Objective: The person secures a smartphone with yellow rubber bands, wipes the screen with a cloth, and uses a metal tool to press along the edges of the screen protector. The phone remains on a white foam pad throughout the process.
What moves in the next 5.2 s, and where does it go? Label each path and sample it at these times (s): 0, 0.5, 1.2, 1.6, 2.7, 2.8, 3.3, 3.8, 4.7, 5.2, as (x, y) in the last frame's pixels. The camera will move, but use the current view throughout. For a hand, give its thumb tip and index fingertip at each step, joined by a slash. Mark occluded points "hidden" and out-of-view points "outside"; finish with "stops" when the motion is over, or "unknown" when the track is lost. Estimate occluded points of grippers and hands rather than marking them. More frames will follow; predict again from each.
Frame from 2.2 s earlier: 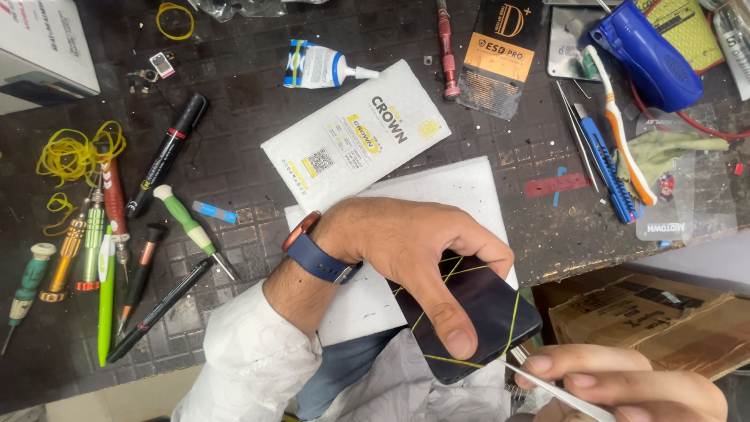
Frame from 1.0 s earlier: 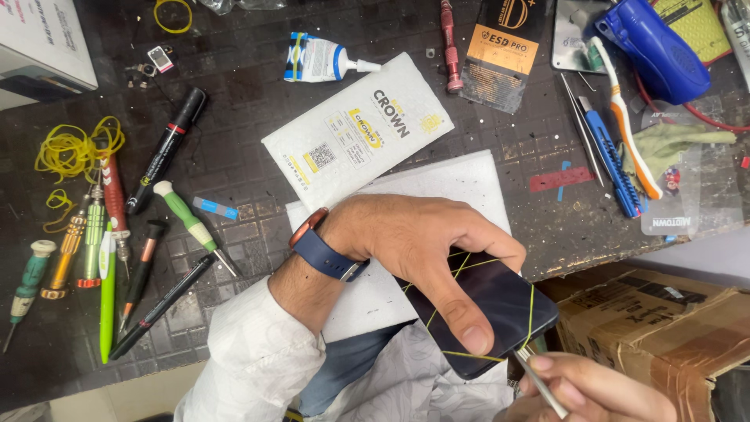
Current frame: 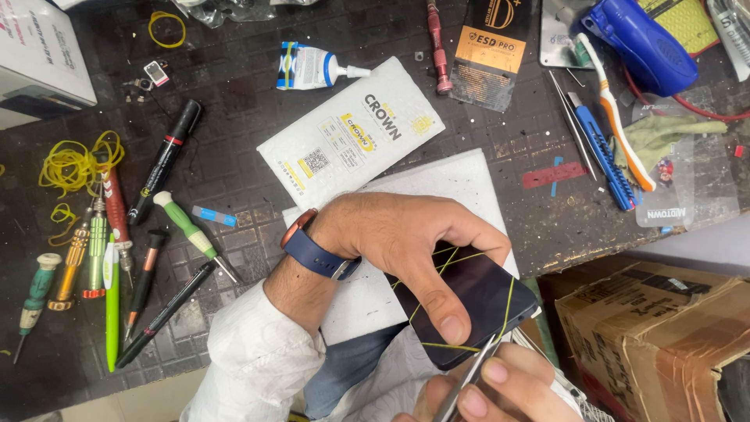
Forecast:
silver metal tweezers: (464, 386) (577, 385) (596, 375) (531, 366) (531, 384) (547, 386) (589, 378) (591, 370) (576, 378) (522, 368)
left hand: (459, 350)/(471, 304) (452, 352)/(458, 300) (454, 352)/(463, 306) (461, 343)/(467, 300) (445, 356)/(452, 299) (448, 355)/(453, 299) (458, 352)/(458, 301) (462, 349)/(464, 303) (461, 354)/(464, 305) (456, 353)/(456, 303)
right hand: (484, 369)/(463, 339) (566, 375)/(589, 361) (538, 357)/(566, 342) (542, 307)/(585, 327) (490, 385)/(522, 386) (506, 383)/(533, 384) (549, 356)/(561, 358) (580, 371)/(597, 351) (541, 358)/(561, 347) (534, 349)/(550, 364)

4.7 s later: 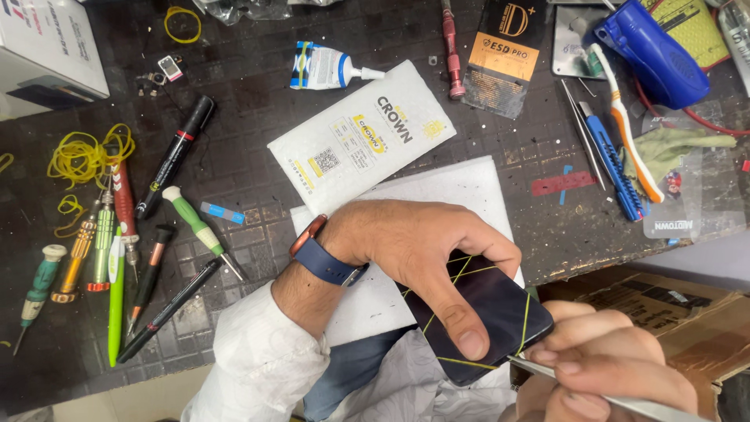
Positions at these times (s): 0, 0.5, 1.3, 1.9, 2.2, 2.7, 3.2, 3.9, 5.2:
black smartphone wrapped in yellow rubber bands: (477, 309) (472, 305) (466, 313) (462, 315) (460, 315) (460, 318) (464, 319) (461, 314) (454, 322)
silver metal tweezers: (598, 394) (534, 378) (538, 393) (576, 397) (583, 403) (534, 399) (514, 402) (517, 394) (529, 403)
left hand: (479, 365)/(478, 313) (473, 364)/(471, 310) (469, 371)/(462, 317) (465, 376)/(462, 320) (459, 377)/(464, 321) (455, 381)/(459, 321) (465, 381)/(473, 326) (459, 377)/(465, 323) (451, 381)/(453, 324)
right hand: (561, 372)/(581, 360) (547, 359)/(563, 376) (563, 393)/(593, 393) (630, 403)/(623, 379) (567, 398)/(587, 383) (540, 402)/(552, 393) (539, 392)/(549, 393) (518, 376)/(535, 399) (521, 391)/(536, 384)

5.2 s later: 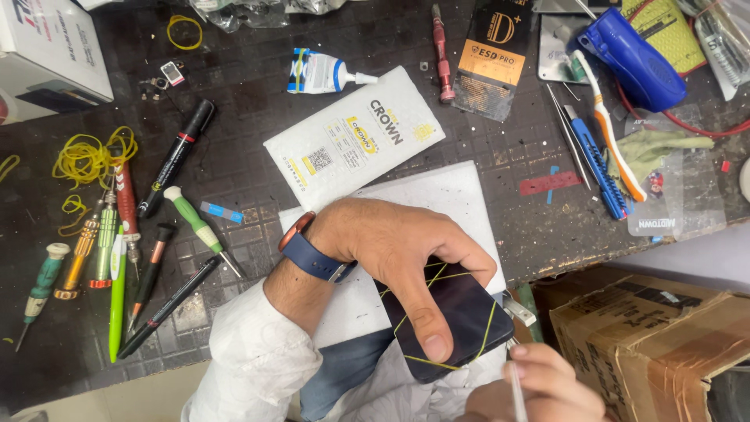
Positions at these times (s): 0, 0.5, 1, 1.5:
silver metal tweezers: (518, 393) (549, 399) (534, 392) (511, 383)
left hand: (440, 365)/(443, 313) (437, 364)/(446, 316) (444, 369)/(457, 321) (448, 363)/(451, 313)
right hand: (510, 381)/(524, 374) (544, 402)/(575, 383) (530, 387)/(560, 386) (503, 374)/(529, 385)

